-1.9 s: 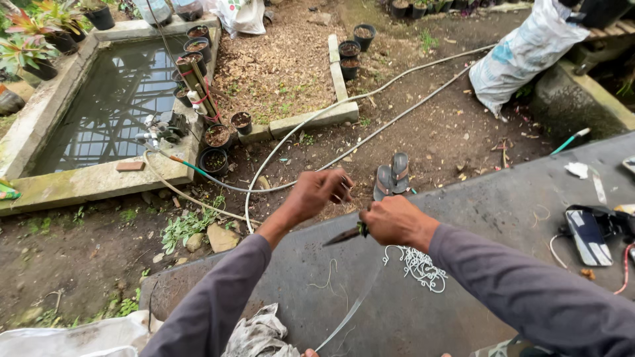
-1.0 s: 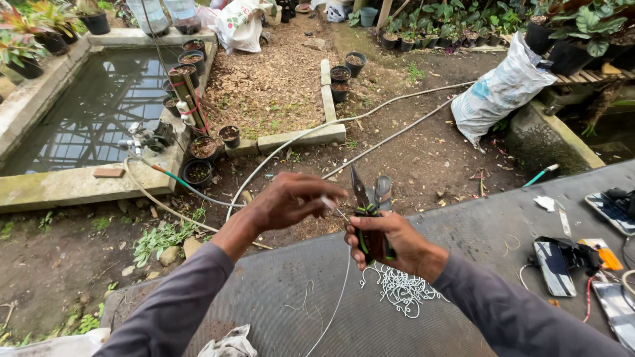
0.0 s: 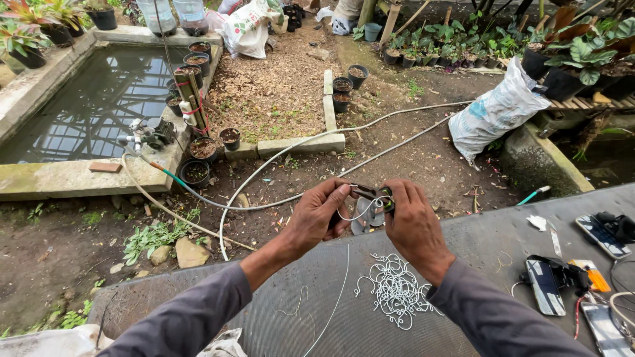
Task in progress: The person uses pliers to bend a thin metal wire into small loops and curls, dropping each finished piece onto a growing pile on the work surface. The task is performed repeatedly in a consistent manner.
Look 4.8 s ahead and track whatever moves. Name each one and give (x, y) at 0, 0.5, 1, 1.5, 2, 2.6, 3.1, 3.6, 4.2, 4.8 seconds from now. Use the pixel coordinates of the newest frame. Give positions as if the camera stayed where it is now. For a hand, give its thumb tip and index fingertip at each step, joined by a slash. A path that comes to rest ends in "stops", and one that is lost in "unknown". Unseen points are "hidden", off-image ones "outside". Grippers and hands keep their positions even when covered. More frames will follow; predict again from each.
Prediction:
green and black needle-nose pliers: (383, 197) (383, 199) (380, 235) (385, 283) (376, 276) (376, 267) (389, 235) (386, 232) (375, 225) (370, 207)
small curled wire hook: (355, 215) (352, 213) (332, 238) (317, 270) (321, 258) (323, 251) (346, 197) (345, 189) (341, 185) (337, 181)
left hand: (343, 188)/(356, 198) (342, 189)/(357, 201) (339, 210)/(340, 209) (350, 237)/(366, 232) (334, 217)/(347, 218) (342, 217)/(355, 220) (324, 220)/(340, 214) (327, 216)/(344, 222) (334, 196)/(329, 224) (330, 180)/(320, 214)
right hand: (386, 209)/(387, 186) (385, 205)/(389, 189) (359, 250)/(386, 263) (392, 294)/(413, 333) (374, 288)/(373, 316) (376, 277)/(375, 302) (374, 255)/(390, 264) (369, 249)/(387, 255) (363, 230)/(373, 234) (366, 212)/(378, 202)

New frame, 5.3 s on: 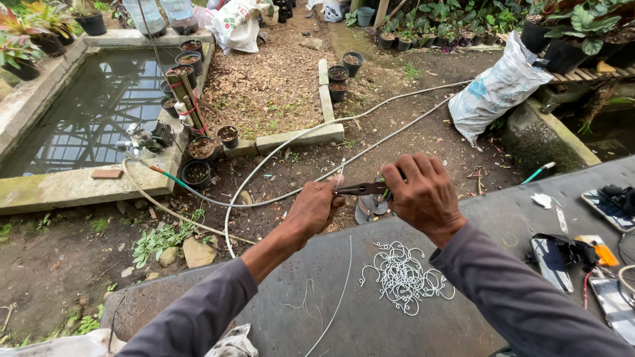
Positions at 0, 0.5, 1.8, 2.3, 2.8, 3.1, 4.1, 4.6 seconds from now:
green and black needle-nose pliers: (382, 189) (369, 203) (356, 216) (355, 209) (356, 207) (359, 208) (368, 187) (366, 191)
small curled wire hook: (339, 175) (313, 166) (321, 167) (327, 171) (332, 170) (322, 160) (326, 162) (329, 168)
left hand: (339, 176)/(331, 210) (320, 170)/(331, 191) (304, 154)/(320, 150) (314, 160)/(329, 152) (309, 155)/(332, 164) (292, 147)/(318, 151) (302, 154)/(325, 154) (305, 157)/(328, 160)
right hand: (383, 178)/(389, 171) (380, 210)/(382, 202) (345, 222)/(348, 227) (342, 213)/(352, 222) (340, 207)/(348, 229) (344, 210)/(354, 208) (363, 193)/(370, 176) (361, 191)/(368, 176)

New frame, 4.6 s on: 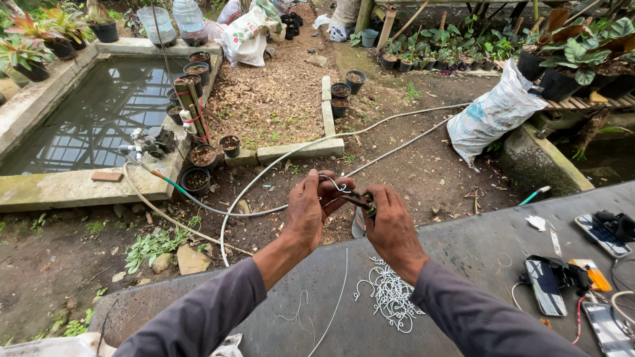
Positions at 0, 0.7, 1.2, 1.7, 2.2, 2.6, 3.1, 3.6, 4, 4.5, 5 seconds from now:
green and black needle-nose pliers: (367, 205) (366, 219) (369, 215) (382, 242) (417, 332) (369, 280) (345, 280) (379, 250) (364, 239) (356, 241) (358, 250)
small curled wire hook: (332, 181) (325, 170) (336, 222) hidden hidden hidden hidden hidden hidden hidden hidden
long thin metal wire: (339, 303) (339, 303) (339, 303) (339, 303) (339, 303) (339, 303) (339, 303) (339, 303) (339, 303) (339, 303) (327, 323)
left hand: (310, 170)/(331, 174) (302, 158)/(325, 164) (321, 187)/(340, 211) (342, 220)/(349, 216) (259, 335)/(260, 329) outside outside outside outside outside (213, 340)/(204, 341)
right hand: (363, 205)/(370, 191) (359, 220)/(367, 215) (358, 220)/(350, 228) (368, 257)/(367, 256) (405, 313)/(404, 322) (358, 294)/(368, 292) (339, 286)/(340, 281) (371, 256)/(373, 251) (357, 246)/(356, 242) (350, 249)/(348, 246) (349, 259)/(349, 256)

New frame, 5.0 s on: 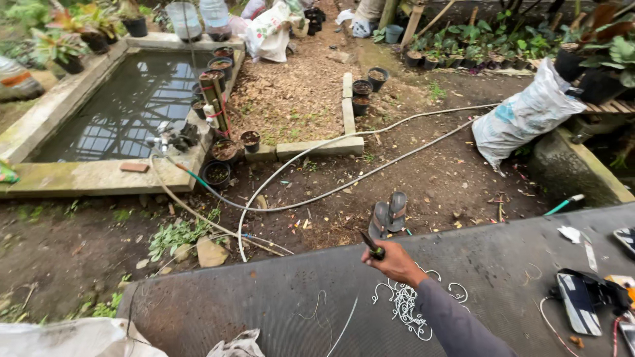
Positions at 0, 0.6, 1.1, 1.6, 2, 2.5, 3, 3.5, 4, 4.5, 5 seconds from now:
green and black needle-nose pliers: (376, 251) (363, 243) (376, 274) (367, 270) (372, 269) (389, 276) (373, 280) (384, 273) (385, 261) (368, 256) (370, 260)
long thin metal wire: (345, 325) (329, 291) (330, 326) (333, 320) (334, 324) (347, 288) (333, 306) (323, 315) (354, 245) (344, 242) (342, 244)
left hand: (229, 332)/(220, 333) (359, 256)/(370, 255) (344, 245)/(345, 244) (356, 256)/(355, 253) (361, 255)/(360, 253) (359, 255)/(355, 260) (340, 259)/(343, 270) (345, 253)/(346, 265) (345, 245)/(345, 262) (339, 239)/(342, 260) (336, 241)/(339, 266)
right hand: (367, 260)/(367, 257) (351, 257)/(351, 259) (368, 272)/(362, 286) (361, 266)/(356, 280) (365, 267)/(362, 282) (382, 292)/(382, 289) (369, 299)/(374, 305) (380, 287)/(389, 285) (384, 274)/(389, 263) (371, 256)/(373, 246) (373, 259)/(375, 248)

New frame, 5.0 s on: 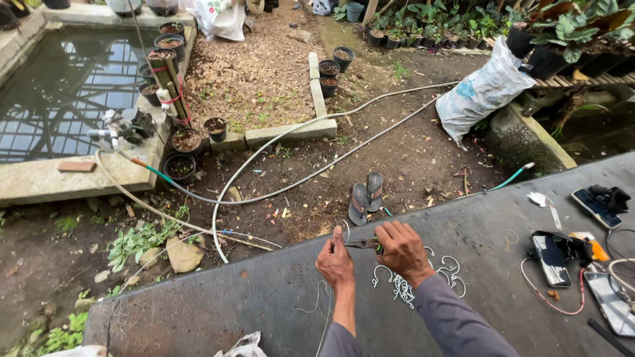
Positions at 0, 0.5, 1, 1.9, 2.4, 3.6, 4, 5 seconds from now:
green and black needle-nose pliers: (375, 245) (375, 246) (374, 245) (360, 250) (367, 263) (356, 258) (358, 266) (357, 260)
long thin metal wire: (345, 232) (346, 236) (343, 235) (333, 249) (344, 242) (333, 253) (334, 266) (328, 277)
left hand: (337, 229)/(341, 254) (335, 233)/(342, 259) (335, 237)/(340, 257) (328, 246)/(330, 248) (339, 249)/(340, 235) (328, 257)/(327, 241) stops
right hand: (377, 244)/(380, 232) (380, 243)/(382, 233) (376, 246)/(376, 232) (356, 256)/(367, 250) (355, 276)/(370, 281) (372, 271)/(372, 254) (366, 288)/(367, 281) (371, 262)/(369, 252)

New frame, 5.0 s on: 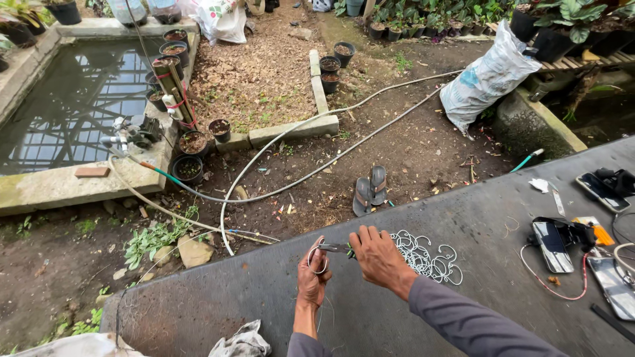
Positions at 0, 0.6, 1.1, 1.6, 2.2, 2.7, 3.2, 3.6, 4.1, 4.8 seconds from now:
green and black needle-nose pliers: (350, 249) (314, 269) (360, 246) (334, 249) (324, 251) (327, 250) (364, 226) (343, 195) (346, 192) (360, 173)
long thin metal wire: (316, 263) (323, 237) (349, 336) (342, 350) (310, 356) (322, 345) (360, 313) stops
small curled wire hook: hidden hidden hidden hidden hidden hidden (300, 207) (322, 183) (309, 166) (341, 182)
left hand: (320, 249)/(324, 237) (307, 255)/(314, 241) (322, 231)/(330, 229) (308, 231)/(319, 228) (316, 230)/(325, 227) (319, 225)/(326, 226) (290, 199)/(302, 200) (309, 172)/(320, 159) (303, 164)/(308, 160) (323, 170)/(332, 162)
right hand: (364, 250)/(361, 241) (307, 277)/(309, 273) (363, 258)/(371, 255) (344, 246)/(340, 237) (335, 250)/(331, 239) (337, 247)/(338, 241) (360, 236)/(365, 237) (328, 193)/(325, 206) (339, 192)/(330, 206) (361, 181)/(368, 167)

